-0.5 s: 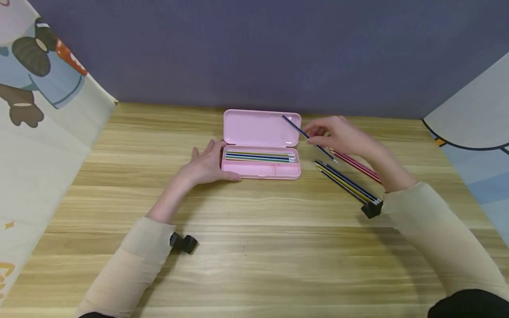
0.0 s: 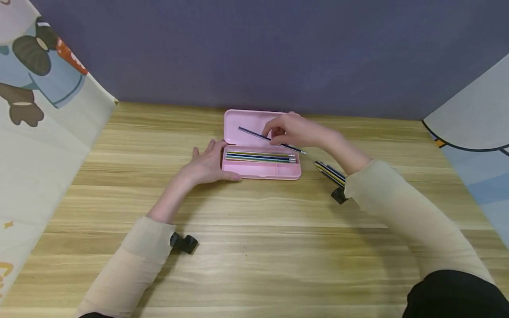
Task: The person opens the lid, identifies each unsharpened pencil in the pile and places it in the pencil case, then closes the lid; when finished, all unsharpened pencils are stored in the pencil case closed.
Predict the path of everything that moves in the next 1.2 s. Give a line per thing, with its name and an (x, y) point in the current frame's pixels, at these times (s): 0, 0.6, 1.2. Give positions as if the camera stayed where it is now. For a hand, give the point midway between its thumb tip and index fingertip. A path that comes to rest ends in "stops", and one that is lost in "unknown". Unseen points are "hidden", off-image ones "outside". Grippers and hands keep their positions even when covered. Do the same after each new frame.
blue unsharpened pencil: (272, 140) (263, 151) (259, 155)
right hand: (269, 141) (261, 154) (262, 150)

